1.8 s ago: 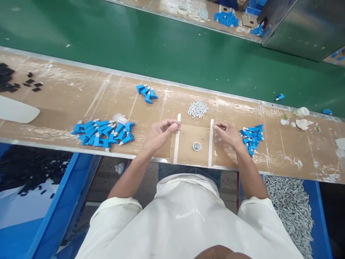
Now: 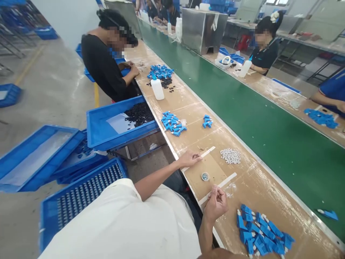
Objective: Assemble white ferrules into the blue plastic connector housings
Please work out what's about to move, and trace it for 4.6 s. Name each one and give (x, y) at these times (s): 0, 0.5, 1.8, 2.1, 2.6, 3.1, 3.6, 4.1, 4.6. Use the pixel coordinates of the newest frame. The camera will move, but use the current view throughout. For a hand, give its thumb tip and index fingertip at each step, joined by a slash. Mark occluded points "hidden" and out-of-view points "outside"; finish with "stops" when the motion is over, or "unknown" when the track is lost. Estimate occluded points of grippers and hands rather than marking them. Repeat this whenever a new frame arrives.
blue connector housing with white tip: (329, 214) (329, 214) (291, 180) (216, 159) (198, 143) (199, 148) (198, 145) stops
thin wooden applicator stick: hidden hidden hidden hidden (220, 188) (210, 181) (210, 179) (206, 179) (207, 178)
left hand: (203, 158)/(198, 161) (203, 158)/(198, 161) (198, 152)/(192, 161) (212, 166)/(226, 171) (200, 151)/(203, 156) (199, 154)/(197, 155) (199, 153)/(198, 154) (198, 153)/(197, 155) (198, 156)/(195, 157)
right hand: (215, 185)/(214, 189) (220, 184)/(219, 189) (283, 178)/(277, 178) (221, 179)/(219, 173) (220, 186)/(222, 186) (206, 178)/(207, 179) (208, 176)/(207, 177) (204, 177)/(201, 176) (206, 177)/(204, 179)

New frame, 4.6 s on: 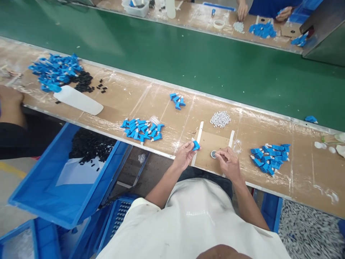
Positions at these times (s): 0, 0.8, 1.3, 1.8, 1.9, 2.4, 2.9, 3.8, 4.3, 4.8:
blue connector housing with white tip: (196, 145) (214, 156) (215, 157) (214, 158) (214, 158) (201, 152) (198, 149) (200, 146) (206, 155) (205, 157)
thin wooden applicator stick: (217, 153) (225, 154) (224, 154) (222, 155) (222, 155) (221, 153) (220, 149) (219, 141) hidden hidden
left hand: (197, 142)/(195, 144) (214, 152)/(217, 154) (216, 154)/(217, 156) (215, 154)/(216, 157) (215, 155)/(216, 157) (202, 149)/(203, 148) (200, 147)/(200, 146) (202, 143)/(202, 143) (206, 151)/(207, 151) (205, 153)/(206, 151)
right hand: (216, 153)/(214, 156) (236, 153)/(234, 153) (230, 154)/(227, 153) (226, 156)/(223, 156) (226, 156)/(222, 155) (222, 154)/(218, 154) (215, 129)/(214, 130) (213, 139)/(215, 142) (213, 151)/(213, 154) (211, 153)/(210, 155)

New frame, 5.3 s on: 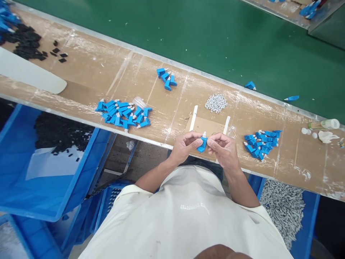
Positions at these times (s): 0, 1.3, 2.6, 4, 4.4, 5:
blue connector housing with white tip: (202, 144) (156, 81) stops
blue connector housing with white tip: (250, 86) (239, 81) (197, 132) (208, 145) (208, 147) (206, 147)
thin wooden applicator stick: hidden hidden (211, 139) (222, 141) (219, 144) (217, 143)
left hand: (201, 141)/(203, 138) (169, 95)/(165, 91) (199, 130)/(196, 127) (207, 140)/(209, 145) stops
right hand: (208, 140)/(208, 142) (243, 87)/(247, 81) (209, 139)/(209, 136) (232, 138)/(230, 138) (229, 144)/(226, 142) (223, 145)/(219, 144)

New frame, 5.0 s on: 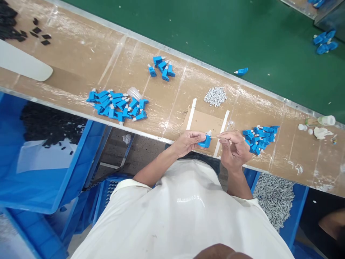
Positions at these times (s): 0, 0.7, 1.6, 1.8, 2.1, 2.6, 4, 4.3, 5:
blue connector housing with white tip: (205, 141) (194, 133) (192, 133) (193, 133) (192, 132) (194, 132) (210, 135) stops
blue connector housing with white tip: (241, 71) (241, 71) (248, 85) (252, 108) (250, 110) stops
left hand: (206, 137)/(207, 141) (196, 130)/(198, 133) (194, 131)/(193, 132) (194, 131)/(193, 132) (194, 131)/(193, 130) (193, 131)/(194, 130) (207, 131)/(208, 135) (209, 133)/(211, 134) (209, 135)/(210, 135)
right hand: (222, 140)/(218, 139) (214, 134)/(210, 134) (245, 88)/(245, 87) (249, 111)/(249, 111) (231, 123)/(232, 117) (220, 108)/(217, 110) (226, 136)/(224, 133) (223, 136)/(221, 132) (217, 137)/(217, 137)

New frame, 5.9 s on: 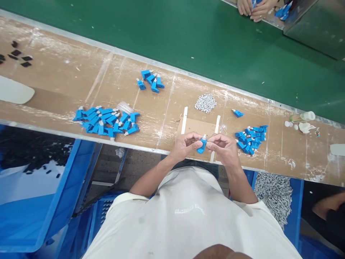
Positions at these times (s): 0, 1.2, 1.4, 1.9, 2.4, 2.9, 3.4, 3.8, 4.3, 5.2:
blue connector housing with white tip: (202, 145) (153, 97) (147, 91) stops
blue connector housing with white tip: (238, 113) (238, 113) (238, 113) (230, 121) (190, 131) (186, 132) (190, 131) (198, 136) (202, 143) (203, 145)
thin wooden applicator stick: hidden hidden hidden hidden (211, 135) (204, 139) (206, 141) (212, 140) (215, 144) (217, 148)
right hand: (205, 144)/(208, 143) (220, 141)/(218, 137) (235, 121)/(237, 115) (226, 124)/(227, 118) (210, 140)/(211, 135) (202, 138)/(201, 138) (206, 144)/(203, 145) (218, 139)/(216, 140) (222, 142)/(220, 141) (227, 144)/(222, 143)

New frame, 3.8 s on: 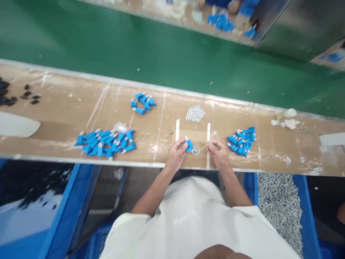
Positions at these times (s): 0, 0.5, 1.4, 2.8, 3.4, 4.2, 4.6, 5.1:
blue connector housing with white tip: (189, 145) (193, 151) (193, 153) (192, 153) (186, 152) (178, 148) (180, 152) (180, 151)
thin wooden applicator stick: (204, 147) (206, 150) (207, 154) (203, 148) (200, 148) hidden hidden hidden
left hand: (188, 145)/(187, 143) (191, 149)/(190, 143) (194, 148)/(193, 147) (194, 149)/(196, 151) (188, 148)/(190, 149) (180, 146)/(179, 146) (181, 150)/(181, 148) (180, 149)/(181, 147)
right hand: (208, 146)/(208, 146) (211, 148)/(210, 147) (215, 149)/(212, 148) (208, 148)/(205, 148) (205, 147)/(203, 147) (197, 122)/(197, 125) (199, 124)/(199, 126) (200, 126)/(198, 129)

